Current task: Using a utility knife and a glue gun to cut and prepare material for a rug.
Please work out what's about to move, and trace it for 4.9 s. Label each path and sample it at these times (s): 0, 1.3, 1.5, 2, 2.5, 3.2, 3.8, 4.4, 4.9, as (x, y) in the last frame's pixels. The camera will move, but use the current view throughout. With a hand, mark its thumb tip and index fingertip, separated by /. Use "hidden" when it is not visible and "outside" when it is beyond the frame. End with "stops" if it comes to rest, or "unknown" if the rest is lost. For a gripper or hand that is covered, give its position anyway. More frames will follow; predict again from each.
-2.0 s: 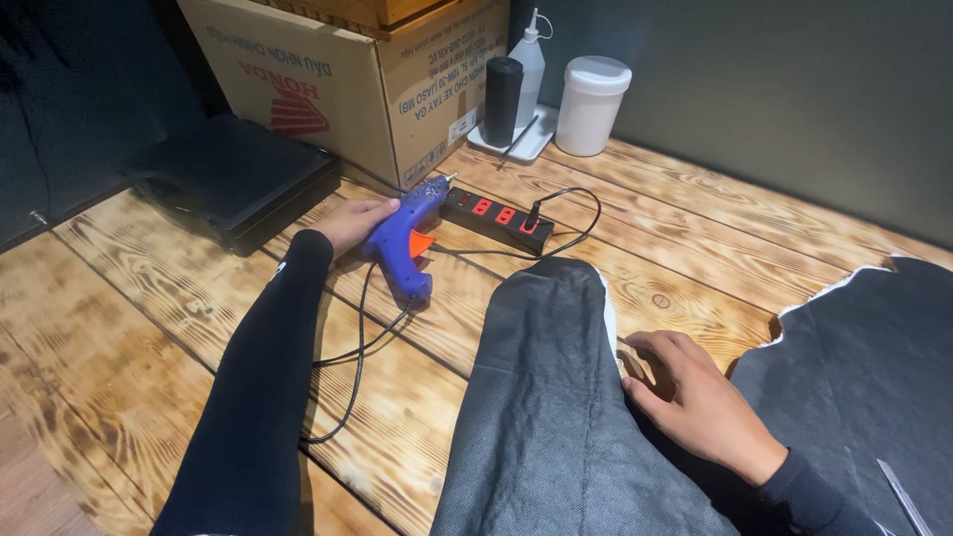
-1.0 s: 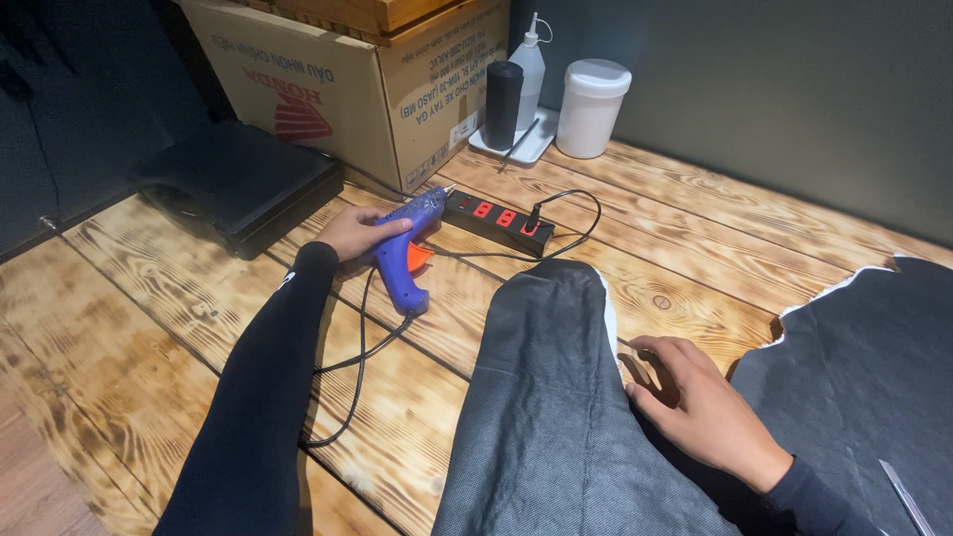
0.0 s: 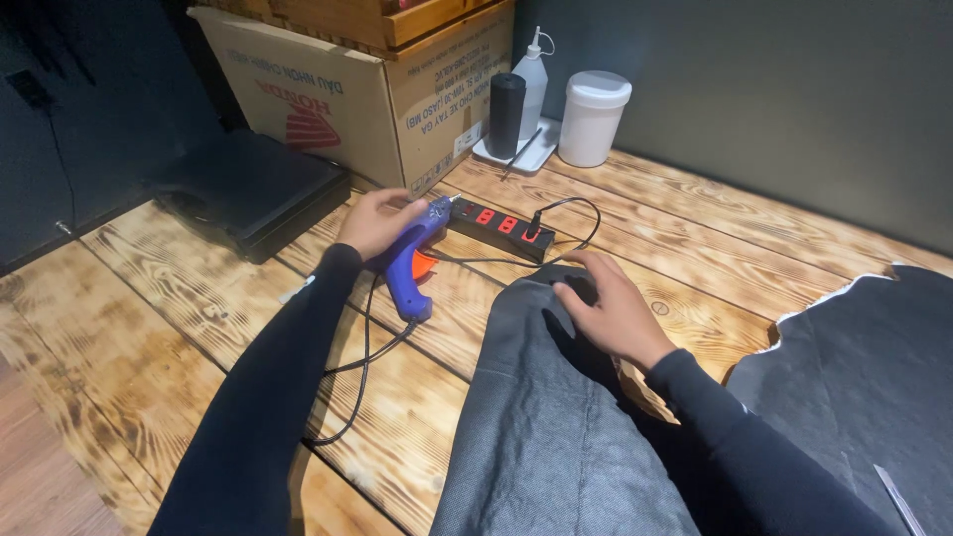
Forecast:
blue glue gun: (410, 250) (470, 328) (470, 328) (470, 328) (470, 328) hidden hidden hidden hidden
silver utility knife: (899, 502) outside outside outside outside outside outside outside outside
black leather sheet with white backing: (841, 424) (841, 424) (841, 424) (853, 483) (845, 475) (848, 470) (851, 470) (860, 482) (873, 493)
left hand: (423, 209)/(412, 198) outside outside outside outside outside outside outside outside
right hand: (559, 289)/(567, 257) outside outside outside outside outside outside outside outside

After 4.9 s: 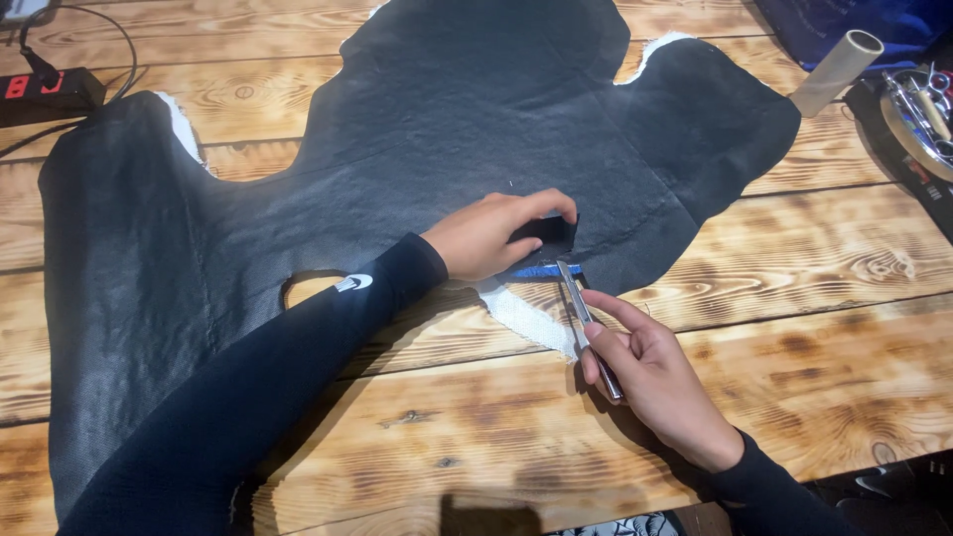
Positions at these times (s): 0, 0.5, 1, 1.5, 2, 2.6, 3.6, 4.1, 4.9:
silver utility knife: (588, 331) (610, 334) (595, 244) (594, 260) (585, 223) (574, 218) (585, 333) (576, 330) (560, 330)
left hand: (542, 247)/(569, 221) (539, 275)/(539, 267) (537, 249)/(533, 247) (537, 248)/(539, 231) (534, 238)/(528, 216) (546, 252)/(536, 215) (556, 250)/(553, 211) stops
right hand: (589, 327)/(574, 296) (611, 334)/(595, 299) (600, 274)/(582, 270) (561, 280)/(564, 273) (552, 243)/(553, 254) (550, 232)/(541, 230) (585, 312)/(561, 321) (575, 306)/(549, 317) (553, 306)/(534, 318)

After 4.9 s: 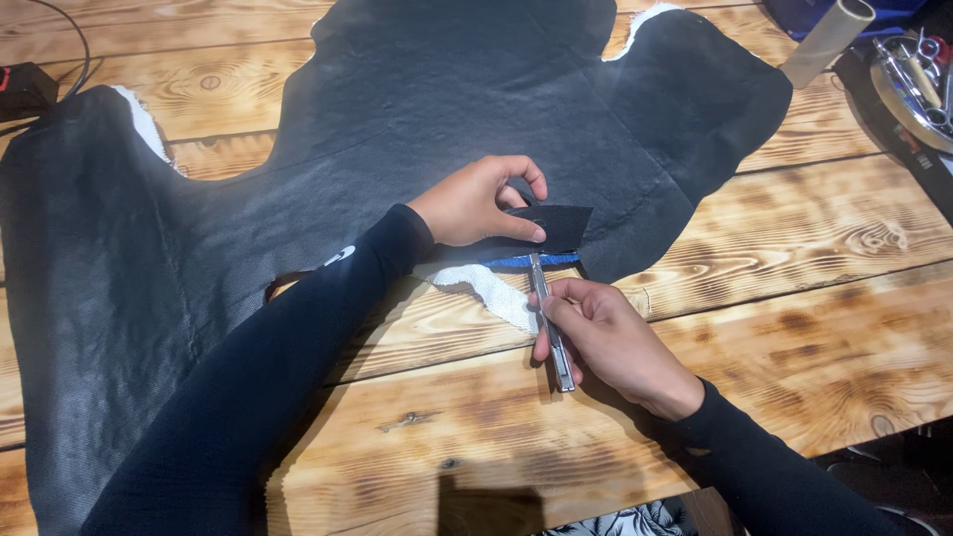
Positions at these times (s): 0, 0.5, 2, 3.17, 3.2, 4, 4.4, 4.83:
silver utility knife: (551, 323) (550, 320) (532, 325) (520, 331) (520, 331) stops
left hand: (541, 237)/(539, 200) (539, 236)/(540, 200) (538, 239)/(539, 209) (540, 236)/(541, 208) (540, 236)/(541, 207) (506, 259)/(527, 197) (503, 248)/(527, 195) (502, 246)/(527, 194)
right hand: (543, 299)/(524, 312) (543, 296)/(525, 315) (521, 302)/(514, 325) (507, 306)/(505, 330) stops

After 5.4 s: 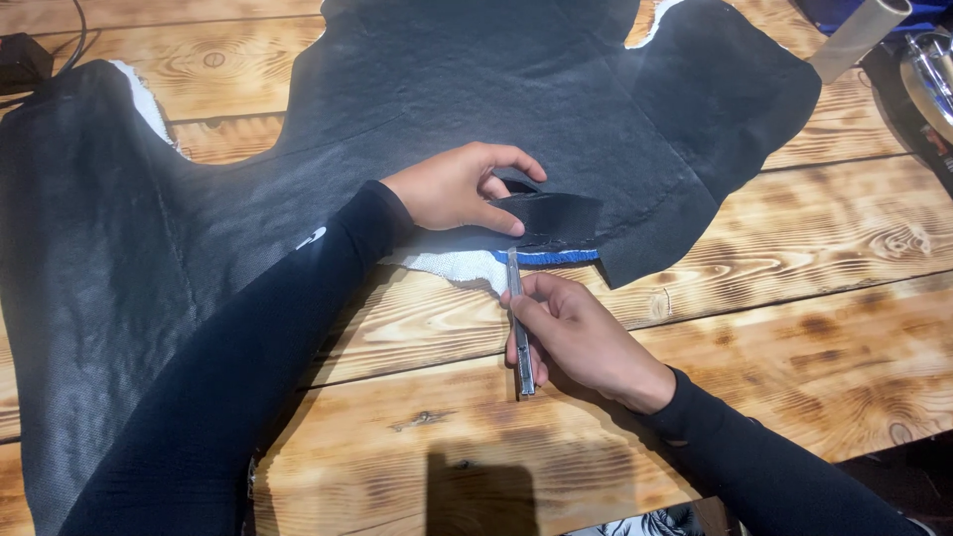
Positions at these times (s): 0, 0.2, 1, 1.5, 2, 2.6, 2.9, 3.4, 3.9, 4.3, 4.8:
silver utility knife: (520, 322) (518, 325) (514, 325) (511, 325) (508, 321) (505, 322) (505, 324) (509, 323) (513, 297) (494, 307) (535, 279)
left hand: (518, 233)/(544, 182) (519, 232)/(545, 181) (502, 237)/(547, 180) (504, 235)/(547, 179) (503, 230)/(543, 175) (503, 230)/(540, 177) (502, 230)/(539, 176) (488, 252)/(538, 175) (481, 236)/(519, 171) stops
right hand: (508, 296)/(505, 319) (507, 301)/(502, 323) (506, 302)/(500, 317) (503, 300)/(498, 317) (498, 297)/(494, 315) (492, 295)/(489, 315) (493, 296)/(490, 320) (496, 296)/(493, 319) (493, 311)/(511, 282) (502, 301)/(489, 257) (541, 292)/(522, 301)

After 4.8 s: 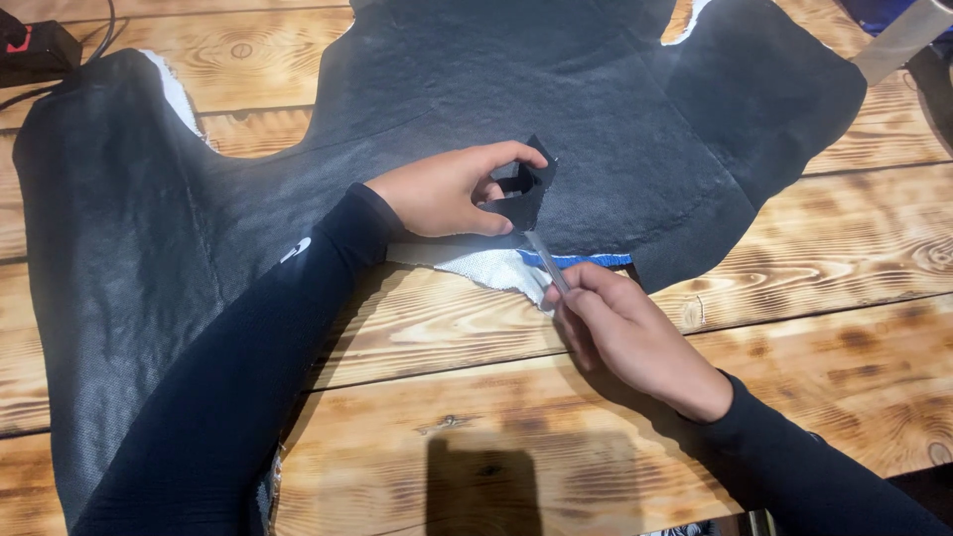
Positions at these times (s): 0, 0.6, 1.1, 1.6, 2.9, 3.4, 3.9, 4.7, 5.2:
silver utility knife: (558, 280) (543, 322) (527, 325) (517, 325) (506, 323) (504, 322) (503, 323) stops
left hand: (505, 232)/(542, 165) (505, 230)/(544, 164) (506, 231)/(544, 164) (508, 229)/(543, 162) (510, 226)/(528, 216) (494, 243)/(526, 228) (493, 241)/(526, 224) stops
right hand: (564, 294)/(544, 302) (528, 294)/(527, 319) (513, 296)/(512, 321) (507, 296)/(507, 320) (501, 294)/(493, 310) (498, 295)/(496, 314) (496, 293)/(490, 313) (491, 293)/(488, 313) (485, 292)/(485, 314)

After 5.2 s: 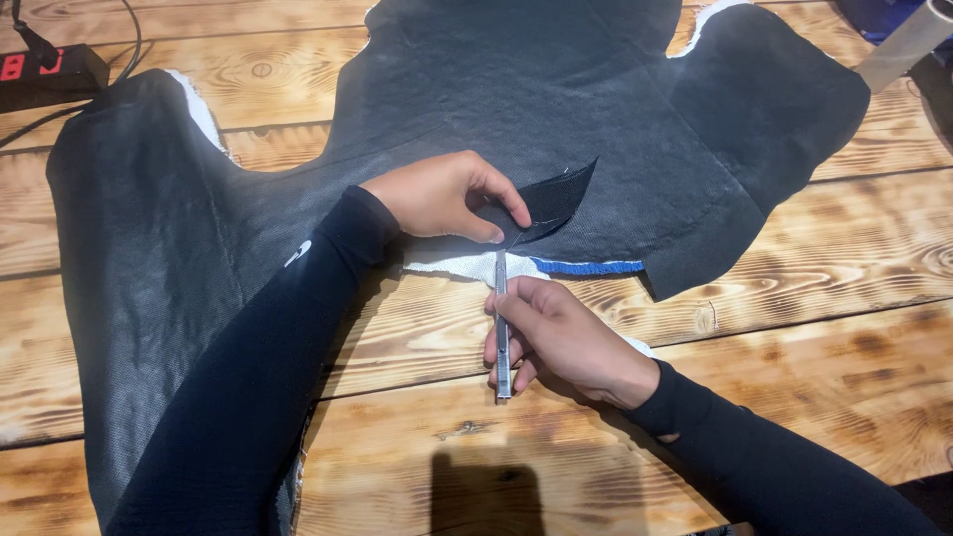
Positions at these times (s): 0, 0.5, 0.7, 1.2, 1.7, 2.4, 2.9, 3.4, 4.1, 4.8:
silver utility knife: (502, 325) (542, 336) (539, 288) (522, 268) (494, 311) (490, 312) (531, 293) (540, 325) (525, 324) (516, 323)
right hand: (491, 295)/(490, 317) (523, 311)/(518, 332) (543, 305)/(534, 321) (542, 289)/(544, 270) (487, 290)/(498, 273) (501, 294)/(490, 269) (536, 318)/(536, 307) (532, 300)/(519, 322) (515, 296)/(500, 316) (508, 292)/(491, 312)

